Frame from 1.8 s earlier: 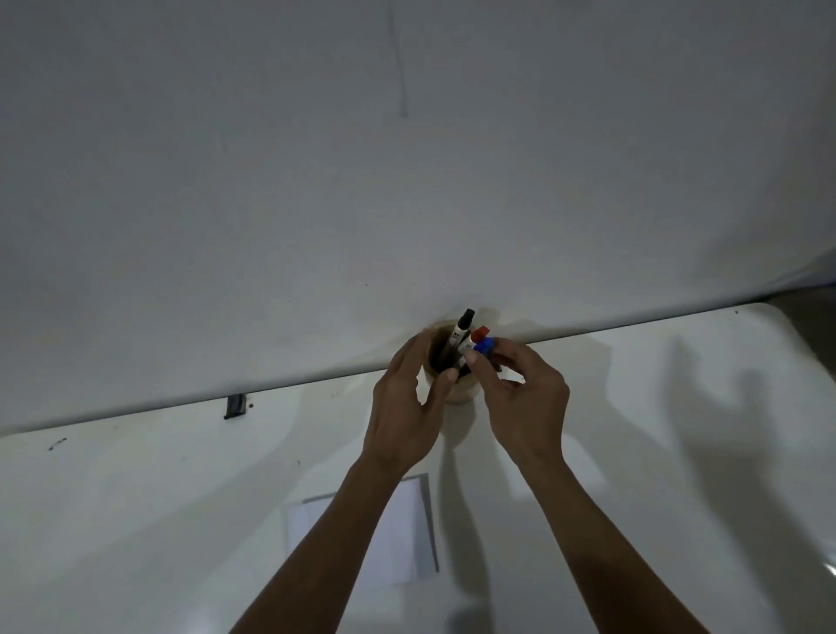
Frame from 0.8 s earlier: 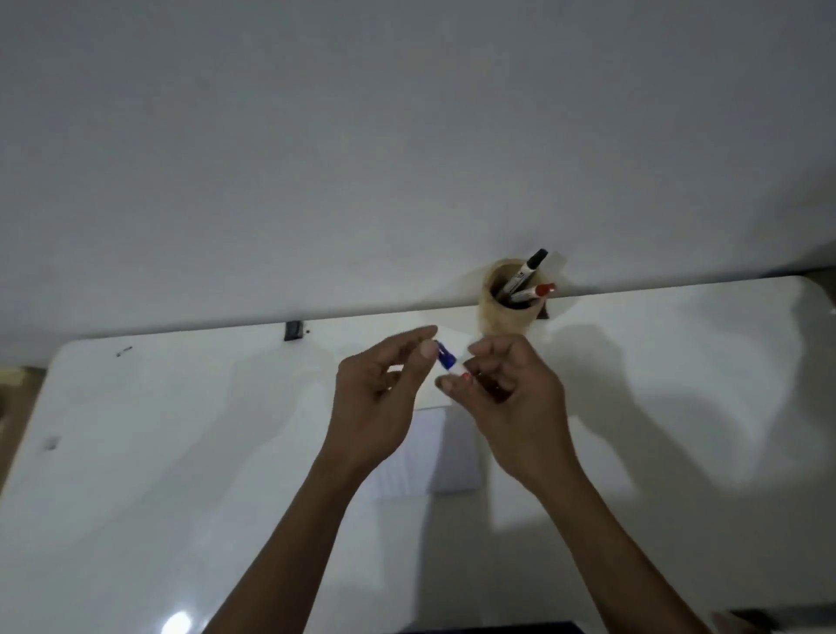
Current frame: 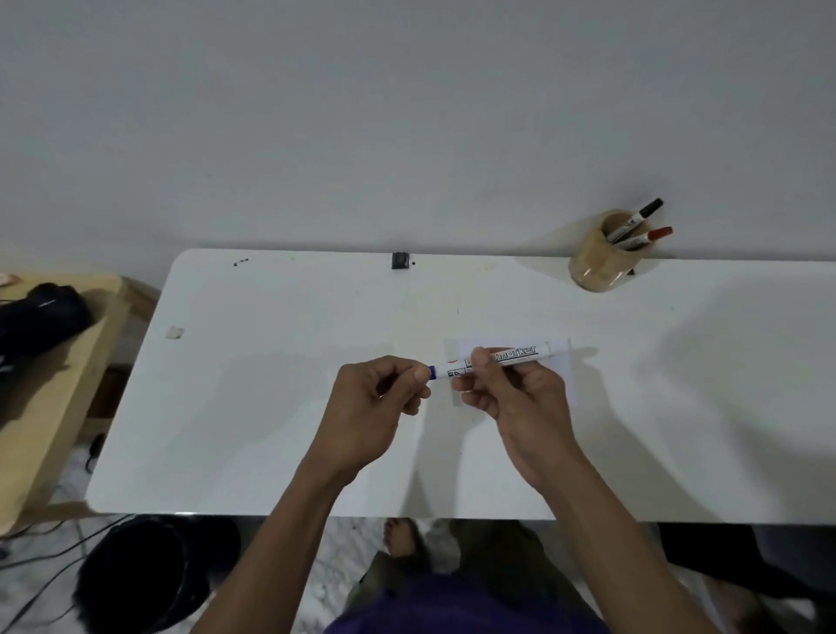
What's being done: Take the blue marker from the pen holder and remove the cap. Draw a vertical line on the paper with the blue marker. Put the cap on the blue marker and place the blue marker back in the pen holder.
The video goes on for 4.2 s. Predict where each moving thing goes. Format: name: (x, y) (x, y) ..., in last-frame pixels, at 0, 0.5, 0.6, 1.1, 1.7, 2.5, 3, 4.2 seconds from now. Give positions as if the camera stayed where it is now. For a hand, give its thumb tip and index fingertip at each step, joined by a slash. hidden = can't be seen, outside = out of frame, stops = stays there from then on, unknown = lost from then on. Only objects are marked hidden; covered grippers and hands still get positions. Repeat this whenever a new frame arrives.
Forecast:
blue marker: (494, 358) (529, 332) (532, 334) (533, 334) (515, 339) (512, 343) (532, 315) (472, 339)
blue marker cap: (428, 373) (390, 327) (391, 326) (396, 329) (396, 329) (396, 329) (396, 329) (405, 336)
left hand: (420, 368)/(430, 380) (396, 327)/(388, 333) (395, 327)/(385, 334) (456, 364)/(439, 342) (464, 396)/(453, 362) (463, 395)/(452, 361) (461, 383)/(444, 352) (398, 333)/(415, 334)
right hand: (480, 353)/(468, 358) (515, 329)/(512, 332) (517, 330)/(514, 333) (499, 334)/(514, 330) (488, 339)/(498, 338) (486, 345)/(495, 346) (502, 319)/(519, 312) (449, 333)/(455, 334)

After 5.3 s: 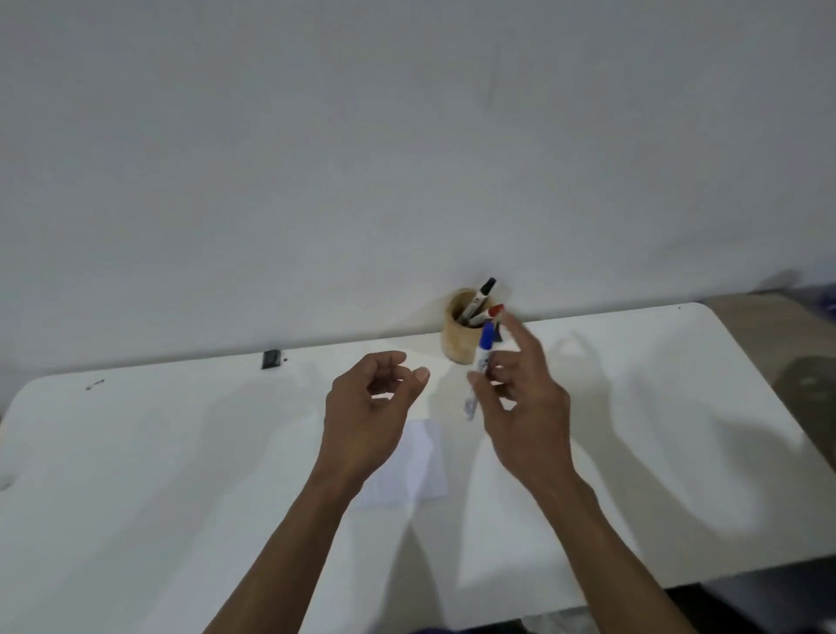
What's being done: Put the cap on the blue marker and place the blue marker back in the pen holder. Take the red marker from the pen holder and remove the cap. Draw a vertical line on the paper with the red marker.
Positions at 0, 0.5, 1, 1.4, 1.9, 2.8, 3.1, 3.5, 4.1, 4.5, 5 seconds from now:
blue marker: (478, 374) (446, 308) (448, 331) (449, 341) stops
blue marker cap: (487, 336) (470, 282) (455, 320) (457, 333) stops
red marker: (479, 318) (479, 318) (466, 323) (456, 326) (513, 278) (292, 574) (291, 609) (310, 560) (373, 463) (358, 473) (343, 460)
red marker cap: (495, 310) (495, 310) (481, 316) (469, 321) (557, 243) (197, 581) outside (206, 604) (221, 469) (234, 464) (234, 464)
left hand: (424, 371)/(411, 361) (446, 359)/(400, 316) (455, 351)/(435, 302) (457, 349)/(436, 300) (457, 359)/(418, 303) (184, 559)/(199, 549) outside (201, 595)/(213, 600) (230, 472)/(228, 469) (224, 475)/(205, 462) (283, 526)/(281, 490)
right hand: (481, 370)/(499, 311) (460, 294)/(476, 268) (452, 331)/(461, 316) (471, 331)/(468, 314) (550, 249)/(554, 237) (275, 619)/(269, 589) outside/(289, 606) (257, 573)/(257, 570) (335, 466)/(338, 469) (310, 482)/(325, 476) (304, 466)/(314, 466)

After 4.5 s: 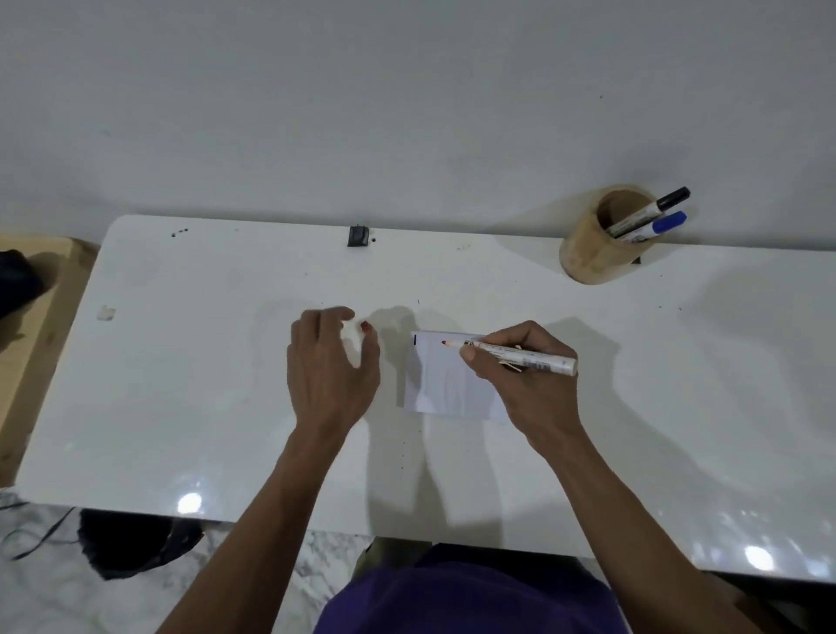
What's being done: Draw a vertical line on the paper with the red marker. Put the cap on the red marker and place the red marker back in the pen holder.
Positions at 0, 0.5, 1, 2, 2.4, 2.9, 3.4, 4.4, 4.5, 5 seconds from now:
red marker: (512, 356) (480, 344) (475, 344) (482, 337) (491, 319) (487, 316) (429, 398) (537, 380) (570, 359) (759, 182)
red marker cap: (366, 327) (366, 327) (366, 327) (366, 327) (366, 327) (365, 311) (326, 382) (469, 354) (524, 332) outside
left hand: (369, 333)/(351, 317) (415, 393)/(409, 360) (416, 393)/(410, 358) (415, 391)/(409, 360) (372, 325)/(358, 310) (354, 303)/(369, 312) (313, 371)/(341, 386) (458, 340)/(473, 349) (518, 320)/(529, 328) (633, 251)/(582, 207)
right hand: (471, 354)/(487, 351) (446, 341)/(457, 342) (443, 339)/(454, 340) (449, 336)/(460, 334) (456, 325)/(464, 313) (466, 306)/(466, 311) (395, 392)/(399, 394) (515, 383)/(539, 366) (545, 358)/(559, 344) (793, 156)/outside

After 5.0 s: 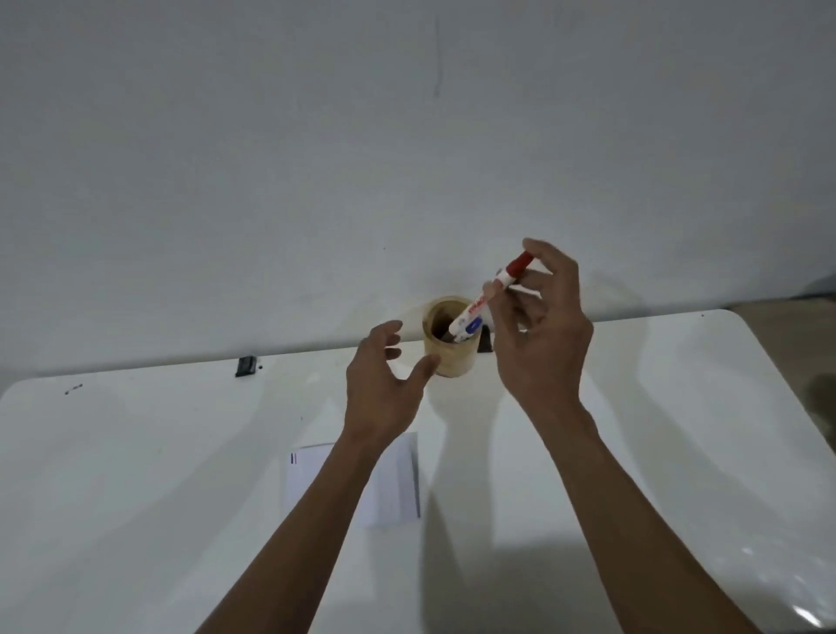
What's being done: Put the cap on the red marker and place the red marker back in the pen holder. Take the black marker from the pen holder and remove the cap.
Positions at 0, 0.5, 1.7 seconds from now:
red marker: (482, 301) (457, 306) (459, 323)
red marker cap: (520, 263) (477, 285) hidden
left hand: (440, 355)/(402, 323) (468, 345)/(448, 295) (463, 352)/(428, 304)
right hand: (496, 281)/(527, 245) (464, 287)/(477, 277) (532, 238)/(535, 260)

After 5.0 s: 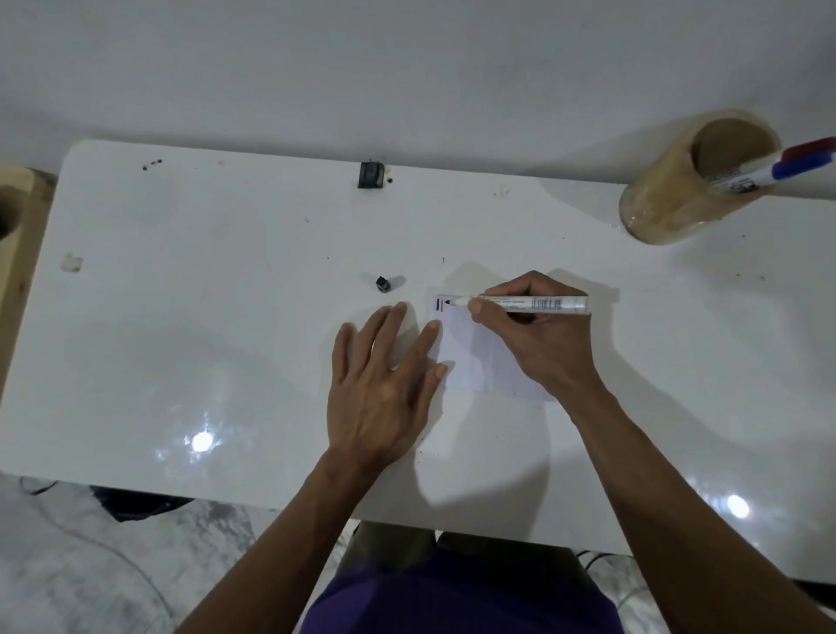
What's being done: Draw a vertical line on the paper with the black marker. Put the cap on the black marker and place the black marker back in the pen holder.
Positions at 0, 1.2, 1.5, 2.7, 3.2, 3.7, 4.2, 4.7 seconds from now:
black marker: (520, 303) (545, 284) (584, 272) (466, 451) (494, 427) (796, 274) outside (786, 138)
black marker cap: (383, 284) (383, 284) (383, 284) (344, 418) (390, 395) (786, 215) outside hidden
left hand: (436, 363)/(425, 322) (436, 363)/(426, 327) (393, 310)/(377, 277) (322, 425)/(359, 410) (370, 392)/(391, 392) (720, 232)/(701, 251) (772, 194)/(701, 105) (768, 197)/(774, 96)
right hand: (477, 302)/(490, 301) (499, 283)/(517, 278) (522, 278)/(549, 257) (391, 432)/(407, 435) (496, 443)/(614, 357) (766, 282)/outside outside (835, 106)/(827, 111)

